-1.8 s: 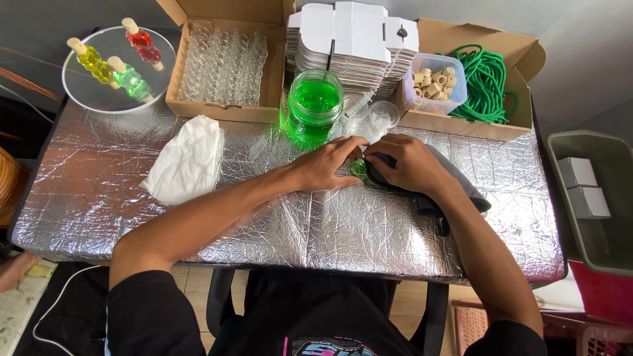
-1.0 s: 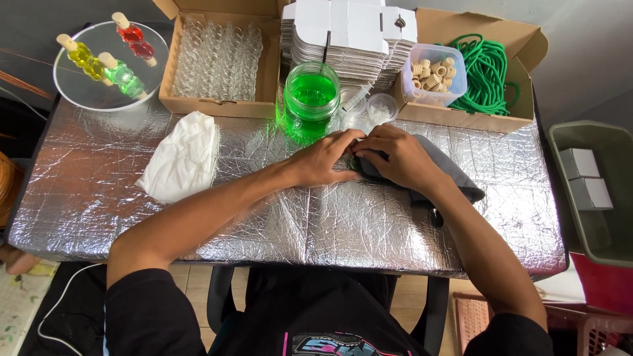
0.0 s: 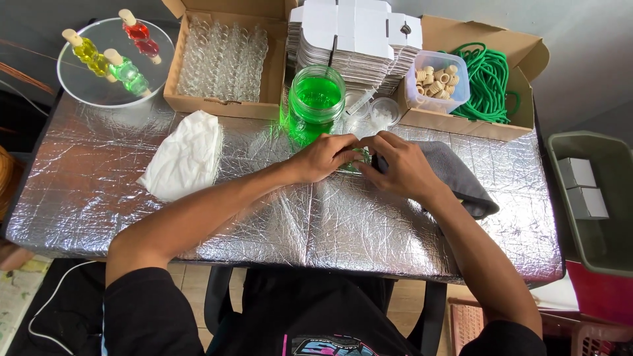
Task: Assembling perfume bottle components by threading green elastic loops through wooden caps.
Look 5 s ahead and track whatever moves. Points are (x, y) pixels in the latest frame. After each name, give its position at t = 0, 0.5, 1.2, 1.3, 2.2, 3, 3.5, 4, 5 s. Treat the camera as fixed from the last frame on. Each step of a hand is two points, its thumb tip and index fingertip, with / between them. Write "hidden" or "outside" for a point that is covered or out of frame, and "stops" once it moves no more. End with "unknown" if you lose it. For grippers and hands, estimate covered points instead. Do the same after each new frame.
small clear plastic cup: (385, 113) (385, 113) (385, 113) (385, 113) (379, 129) stops
left hand: (361, 155)/(359, 156) (361, 165)/(365, 139) (356, 157)/(364, 138) (357, 160)/(364, 141) (350, 158)/(365, 149) stops
right hand: (360, 166)/(359, 147) (365, 160)/(361, 144) (374, 140)/(374, 130) (377, 140)/(379, 129) (383, 134)/(385, 132) (377, 138)/(382, 139) (380, 136)/(381, 134) (382, 131)/(385, 131) (375, 136)/(380, 136)

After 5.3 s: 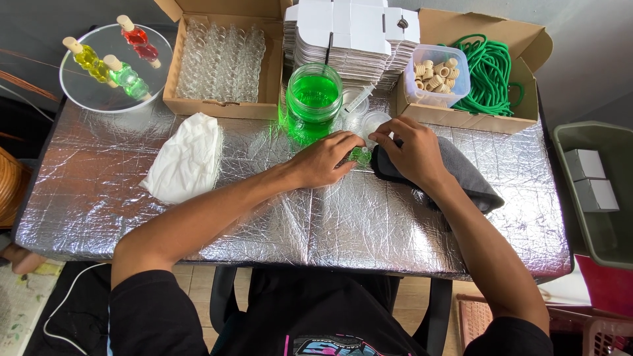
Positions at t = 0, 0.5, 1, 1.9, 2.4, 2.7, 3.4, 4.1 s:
right hand: (373, 134)/(378, 134) (369, 137)/(376, 136) (368, 137)/(374, 136) (369, 139)/(373, 139) (369, 140)/(372, 141) (368, 141)/(372, 141) (368, 141)/(373, 142) (394, 145)/(373, 143)

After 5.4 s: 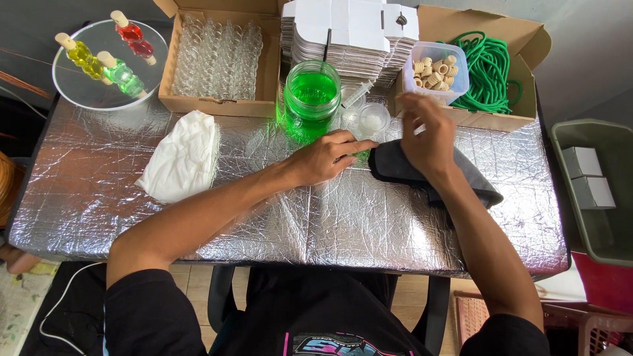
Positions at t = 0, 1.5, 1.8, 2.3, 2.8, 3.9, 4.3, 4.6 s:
green elastic cord: hidden hidden hidden hidden hidden hidden (605, 79) (504, 172)
right hand: (404, 108)/(397, 104) (423, 88)/(428, 94) (414, 82)/(430, 101) (444, 72)/(444, 89) (402, 156)/(393, 147) (501, 94)/(482, 87) outside (624, 87)/(601, 90)

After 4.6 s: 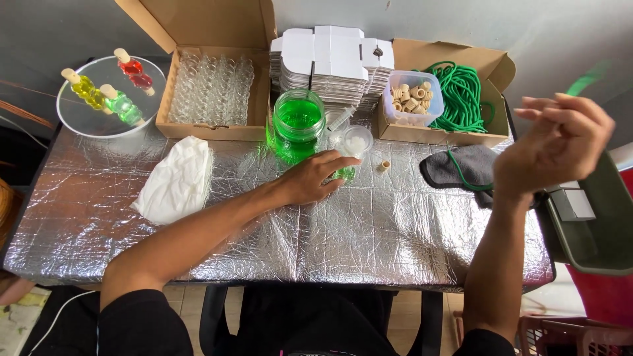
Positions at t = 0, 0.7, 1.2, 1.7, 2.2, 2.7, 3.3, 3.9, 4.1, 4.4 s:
ribbed wooden cap: (384, 166) (384, 166) (384, 166) (373, 158) hidden hidden (335, 161) (338, 165) stops
green elastic cord: (475, 185) (436, 201) (425, 202) (415, 202) (406, 201) (402, 200) (436, 169) stops
left hand: (341, 182)/(357, 162) (340, 180)/(357, 163) (340, 181)/(358, 159) (342, 181)/(353, 157) (337, 172)/(346, 154) (327, 179)/(338, 168) (334, 167)/(341, 152) (336, 171)/(344, 153) (337, 175)/(346, 156) (338, 175)/(347, 158)
right hand: (566, 107)/(549, 109) (427, 141)/(410, 131) (402, 150)/(391, 148) (374, 162)/(372, 154) (381, 153)/(370, 151) (373, 152)/(365, 150) (357, 165)/(352, 158) (356, 164)/(354, 157) stops

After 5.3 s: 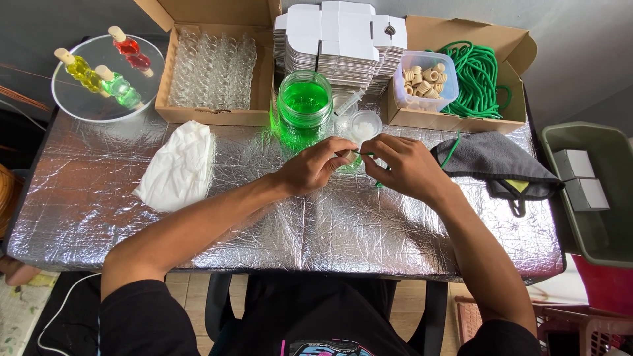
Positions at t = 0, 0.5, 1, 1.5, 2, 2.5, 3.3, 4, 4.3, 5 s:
green elastic cord: (449, 155) (449, 155) (447, 154) (448, 153) (445, 157) (437, 159) (436, 158) (435, 158) (434, 158) (430, 162)
left hand: (346, 161)/(355, 147) (344, 158)/(356, 148) (346, 164)/(358, 150) (345, 163)/(358, 148) (346, 165)/(357, 151) (347, 175)/(355, 150) (350, 168)/(347, 158) (349, 166)/(346, 154) (348, 162)/(347, 154) (350, 169)/(350, 152)

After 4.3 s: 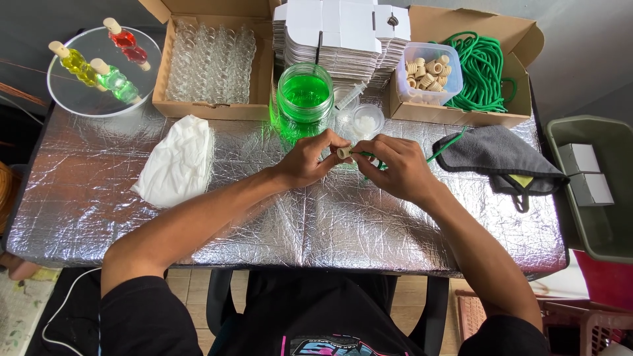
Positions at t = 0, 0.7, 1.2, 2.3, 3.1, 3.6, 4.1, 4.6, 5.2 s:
green elastic cord: (437, 153) (432, 156) (435, 154) (437, 150) (434, 152) (429, 153) (423, 155) (421, 156) (418, 154)

